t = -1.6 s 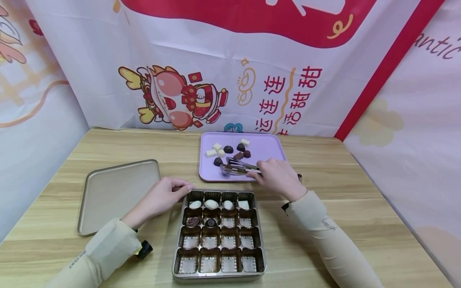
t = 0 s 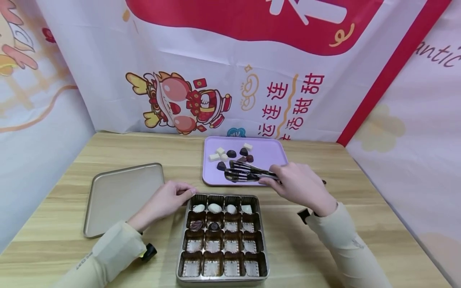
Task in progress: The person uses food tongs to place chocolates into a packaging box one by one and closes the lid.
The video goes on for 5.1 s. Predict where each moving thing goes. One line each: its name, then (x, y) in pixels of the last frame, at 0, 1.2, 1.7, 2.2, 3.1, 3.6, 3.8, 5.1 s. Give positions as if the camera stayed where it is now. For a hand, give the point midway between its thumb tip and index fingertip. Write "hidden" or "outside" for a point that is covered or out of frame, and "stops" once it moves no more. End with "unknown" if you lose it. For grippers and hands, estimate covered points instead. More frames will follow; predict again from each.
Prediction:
metal food tongs: (262, 174) (262, 204) (262, 207) (262, 206) (257, 163) (242, 166) (242, 166) (275, 164)
dark pointed chocolate: (232, 173) (232, 215) (232, 221) (231, 224) stops
dark pointed chocolate: (221, 166) (221, 166) (221, 166) (221, 166) (221, 166) (221, 166) (223, 164) (246, 159)
right hand: (265, 182) (269, 210) (269, 212) (269, 212) (258, 169) (243, 171) (243, 170) (279, 173)

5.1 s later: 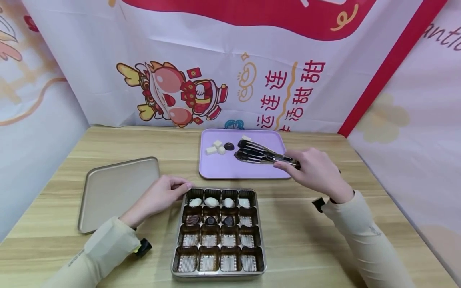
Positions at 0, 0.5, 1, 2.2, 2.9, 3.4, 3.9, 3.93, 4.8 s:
metal food tongs: (274, 158) (275, 189) (279, 198) (280, 195) (279, 163) (251, 148) (242, 149) (242, 149) (251, 153)
dark pointed chocolate: (243, 153) (242, 192) (246, 207) (247, 219) stops
right hand: (278, 167) (282, 195) (284, 203) (285, 200) (284, 171) (252, 154) (240, 153) (240, 153) (251, 158)

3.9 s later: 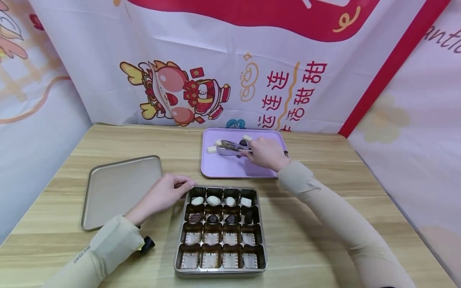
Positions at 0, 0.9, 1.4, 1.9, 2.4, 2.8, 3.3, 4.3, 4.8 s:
metal food tongs: (243, 149) (252, 152) (258, 167) (253, 167) (257, 161) (256, 165) (255, 160) (236, 212) (229, 224)
round white chocolate: (223, 150) (223, 150) (223, 150) (231, 164) (236, 159) (236, 161) (233, 156) (197, 213) (191, 228)
right hand: (242, 152) (252, 157) (259, 172) (254, 172) (258, 168) (256, 170) (257, 167) (240, 219) (235, 230)

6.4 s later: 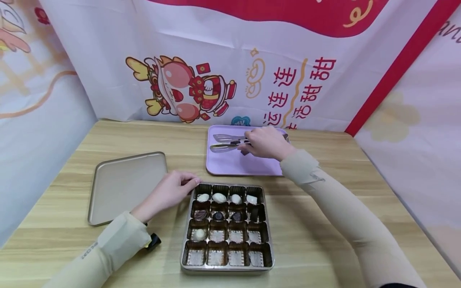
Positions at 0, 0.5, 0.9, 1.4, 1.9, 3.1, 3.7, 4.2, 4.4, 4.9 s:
metal food tongs: (241, 142) (236, 142) (237, 143) (243, 145) (258, 152) (253, 216) (251, 219) (255, 203) (264, 177) (278, 135)
rectangular white chocolate: (217, 146) (217, 146) (217, 145) (220, 145) (229, 149) (219, 223) (218, 234) stops
right hand: (242, 146) (236, 147) (238, 148) (242, 151) (259, 158) (262, 219) (258, 223) (264, 208) (268, 184) (277, 142)

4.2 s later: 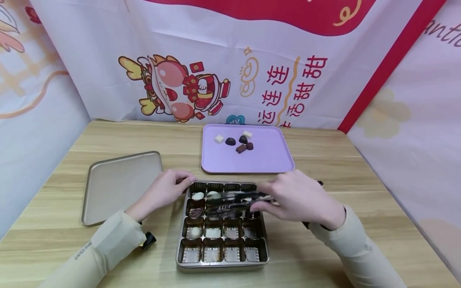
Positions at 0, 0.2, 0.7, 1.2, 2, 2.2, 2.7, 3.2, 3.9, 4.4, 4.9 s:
metal food tongs: (249, 199) (258, 174) (272, 133) (268, 134) (272, 132) (273, 133) (283, 143) (288, 150) (284, 152) (276, 164) (268, 191)
rectangular white chocolate: (248, 134) (248, 134) (248, 134) (248, 134) (251, 130) (252, 132) (262, 145) (266, 146) (259, 147) (243, 165) (232, 196)
right hand: (257, 204) (262, 181) (271, 139) (263, 137) (270, 137) (270, 138) (281, 148) (285, 155) (283, 158) (276, 171) (274, 197)

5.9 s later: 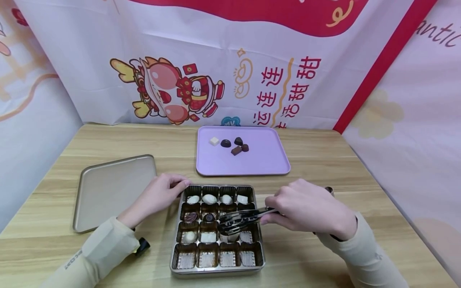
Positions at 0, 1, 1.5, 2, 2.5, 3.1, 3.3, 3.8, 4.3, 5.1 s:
metal food tongs: (261, 214) (267, 212) (271, 198) (250, 143) (238, 135) (231, 139) (231, 139) (234, 143) (239, 148) (269, 168)
square white chocolate: (214, 141) (214, 141) (214, 141) (214, 141) (214, 141) (213, 138) (213, 138) (214, 141) (214, 147) (236, 166)
right hand: (267, 218) (276, 217) (277, 202) (251, 150) (238, 141) (229, 144) (230, 144) (232, 147) (239, 154) (270, 174)

